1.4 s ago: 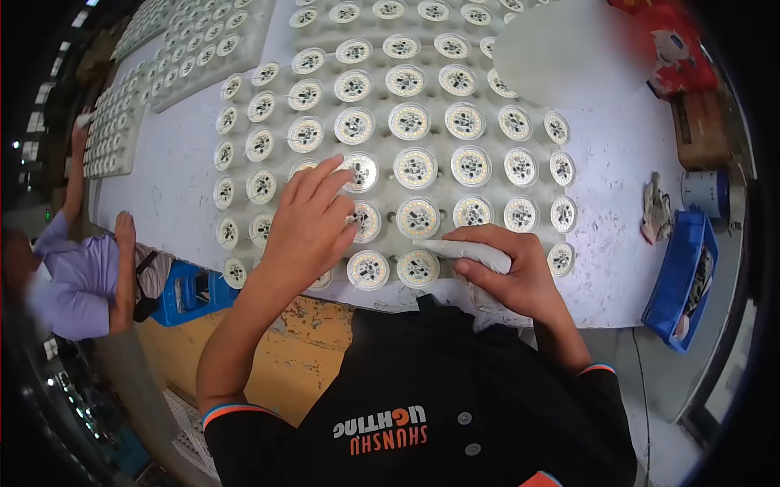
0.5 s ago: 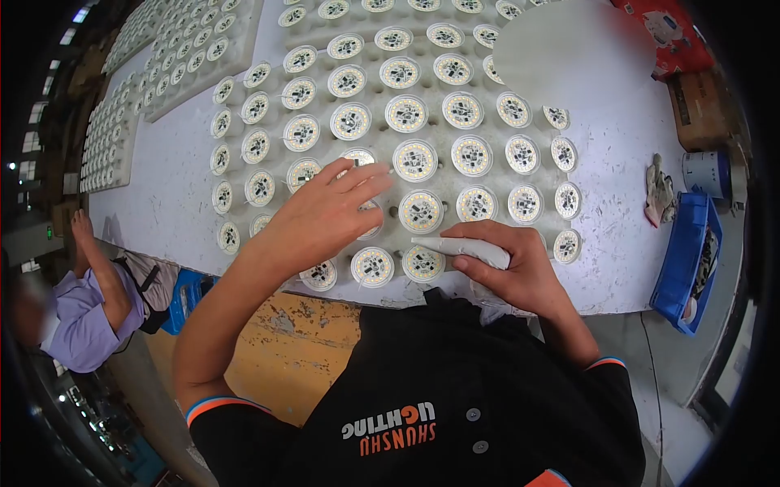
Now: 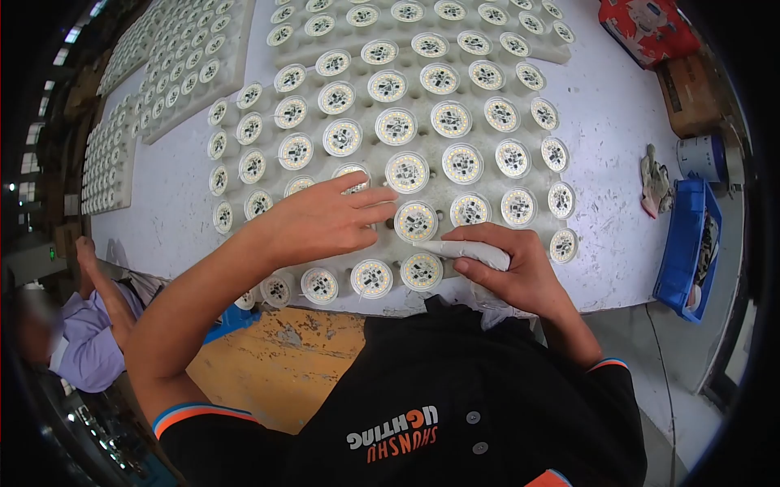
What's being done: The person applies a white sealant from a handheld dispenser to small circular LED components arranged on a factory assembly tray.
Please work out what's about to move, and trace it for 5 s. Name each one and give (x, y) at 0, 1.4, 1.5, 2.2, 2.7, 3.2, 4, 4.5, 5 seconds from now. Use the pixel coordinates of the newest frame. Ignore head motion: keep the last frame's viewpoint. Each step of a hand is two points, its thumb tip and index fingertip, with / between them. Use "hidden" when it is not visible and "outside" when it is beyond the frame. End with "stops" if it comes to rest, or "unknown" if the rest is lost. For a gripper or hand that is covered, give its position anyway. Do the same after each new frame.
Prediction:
white sealant tube: (468, 251) (468, 253) (466, 253) (421, 246) (395, 244) (395, 245) (396, 246) (405, 233) (411, 235)
left hand: (346, 237)/(347, 236) (344, 208)/(360, 188) (336, 214)/(364, 188) (358, 257)/(350, 214) (364, 254)/(348, 218) (364, 255)/(351, 217) (365, 256)/(352, 216) (321, 221)/(313, 197) (343, 198)/(342, 186)
right hand: (455, 267)/(447, 240) (455, 272)/(446, 238) (454, 271)/(446, 237) (417, 261)/(406, 227) (391, 256)/(388, 231) (396, 251)/(389, 234) (398, 251)/(393, 236) (395, 244)/(390, 221) (405, 246)/(393, 221)

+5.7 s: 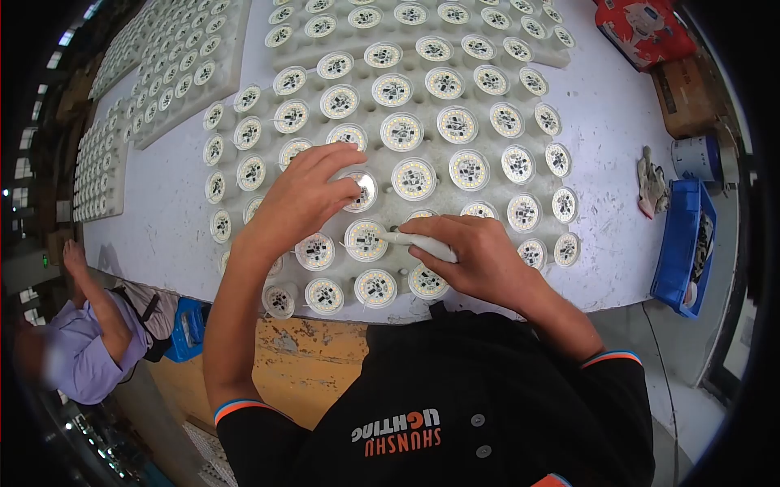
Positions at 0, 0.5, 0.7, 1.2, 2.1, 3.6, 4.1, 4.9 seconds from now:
white sealant tube: (423, 243) (424, 243) (423, 242) (436, 235) (389, 201) hidden (445, 213) (451, 209)
left hand: (344, 204)/(348, 196) (329, 172)/(331, 164) (320, 176)/(320, 164) (340, 215)/(359, 164) (350, 216)/(344, 174) (168, 245)/(112, 232) (229, 245)/(159, 223) (205, 397)/(151, 416)
right hand: (415, 255)/(407, 229) (418, 255)/(407, 228) (416, 254)/(406, 228) (426, 255)/(417, 218) (392, 210)/(384, 190) (428, 213)/(420, 183) (437, 228)/(428, 196) (438, 231)/(435, 195)

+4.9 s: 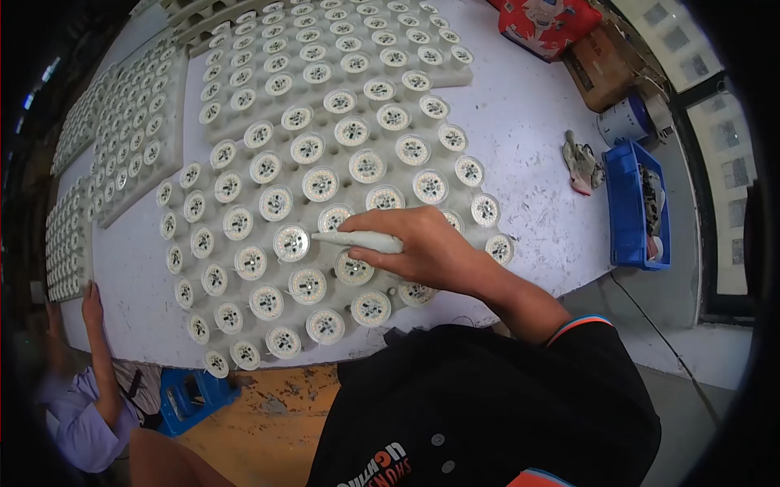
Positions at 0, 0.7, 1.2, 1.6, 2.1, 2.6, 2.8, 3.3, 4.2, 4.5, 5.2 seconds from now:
white sealant tube: (363, 240) (376, 212) (375, 215) (376, 212) (325, 186) (300, 203) (300, 203) (301, 203) (302, 195) (312, 191) (314, 185)
left hand: (171, 391)/(132, 398) (269, 216)/(264, 203) (274, 200)/(272, 192) (254, 203)/(259, 178) (276, 224)/(271, 178) (280, 224)/(265, 187) (281, 223)/(264, 189) (281, 224)/(265, 191) (261, 219)/(248, 188) (250, 178)/(246, 164) (243, 170)/(244, 156)
right hand: (356, 261)/(347, 231) (365, 228)/(358, 202) (367, 231)/(355, 203) (365, 228)/(356, 201) (319, 200)/(311, 176) (295, 213)/(294, 195) (295, 211)/(296, 196) (296, 209)/(298, 196) (293, 204)/(290, 187) (303, 199)/(297, 184) (310, 197)/(303, 179)

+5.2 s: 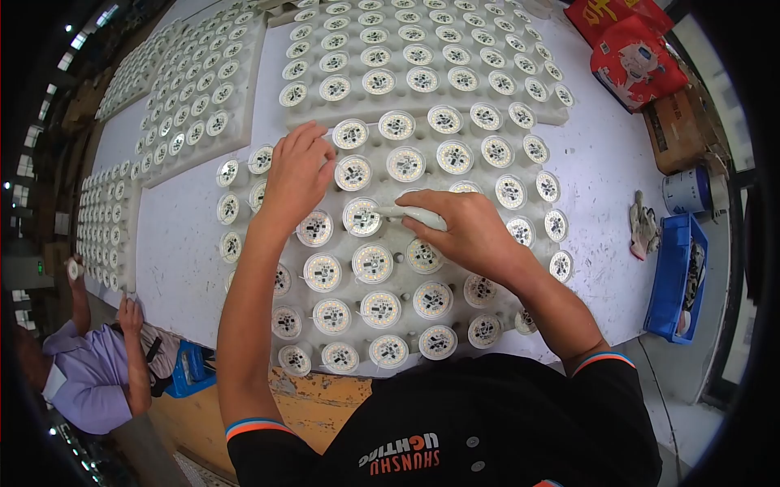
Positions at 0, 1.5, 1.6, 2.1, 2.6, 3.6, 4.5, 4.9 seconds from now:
white sealant tube: (416, 214) (380, 180) (380, 180) (382, 180) (397, 170) (412, 167) (376, 136) (375, 137)
left hand: (327, 170)/(331, 155) (352, 196)/(349, 158) (353, 197)/(350, 158) unknown
right hand: (409, 227)/(403, 203) (375, 191)/(379, 174) (375, 190)/(379, 175) (377, 189)/(382, 176) (384, 180)/(383, 163) (400, 177)/(397, 160) (376, 145)/(370, 130) (375, 147)/(370, 131)

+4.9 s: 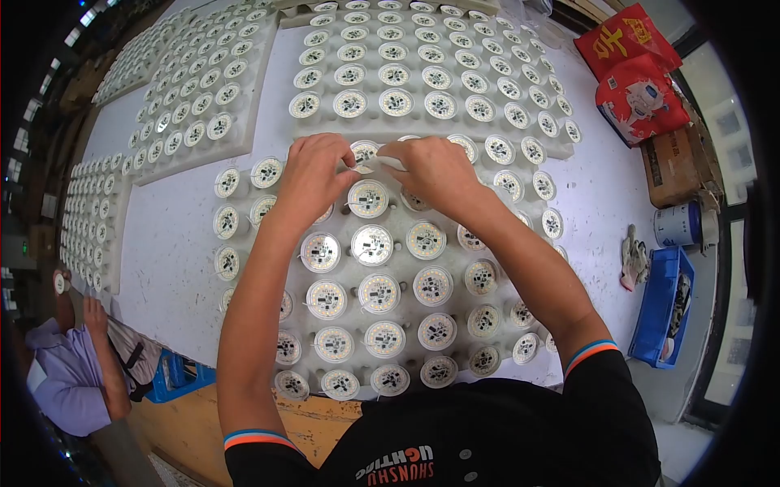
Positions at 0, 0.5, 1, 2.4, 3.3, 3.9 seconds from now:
white sealant tube: (390, 162) (391, 163) (404, 148) (505, 148) (442, 159) (439, 158)
left hand: (353, 176)/(343, 164) (352, 177)/(343, 164) (351, 176)/(344, 161) (389, 138)/(410, 118) (402, 172)/(399, 138) (405, 172)/(400, 141)
right hand: (389, 173)/(385, 155) (391, 175)/(385, 157) (399, 160)/(396, 143) (495, 153)/(488, 142) (434, 170)/(435, 149) (433, 166)/(434, 151)

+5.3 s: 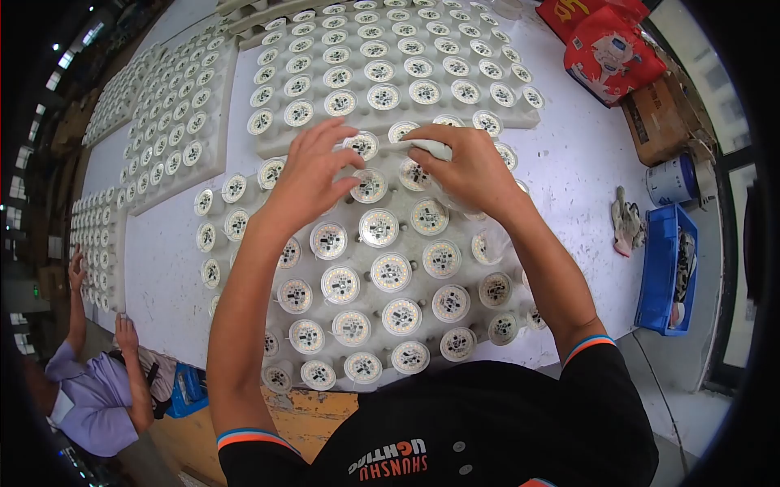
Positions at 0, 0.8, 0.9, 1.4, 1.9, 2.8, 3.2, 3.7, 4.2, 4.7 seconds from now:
white sealant tube: (428, 147) (445, 152) (441, 156) (406, 181) (397, 187) (397, 188) (402, 184) (456, 187) (456, 185) (451, 191)
left hand: (349, 185)/(357, 167) (364, 181)/(361, 178) (339, 183)/(335, 178) (352, 210)/(373, 165) (365, 205)/(363, 169) (364, 206)/(363, 170) (362, 205)/(362, 169) (372, 236)/(382, 224) (379, 239)/(382, 233) (348, 222)/(348, 216)
right hand: (415, 155)/(410, 137) (432, 161)/(428, 147) (427, 165)/(425, 149) (401, 193)/(399, 173) (393, 198)/(391, 181) (391, 196)/(393, 181) (395, 193)/(395, 180) (441, 196)/(436, 178) (442, 194)/(439, 179) (437, 201)/(434, 182)

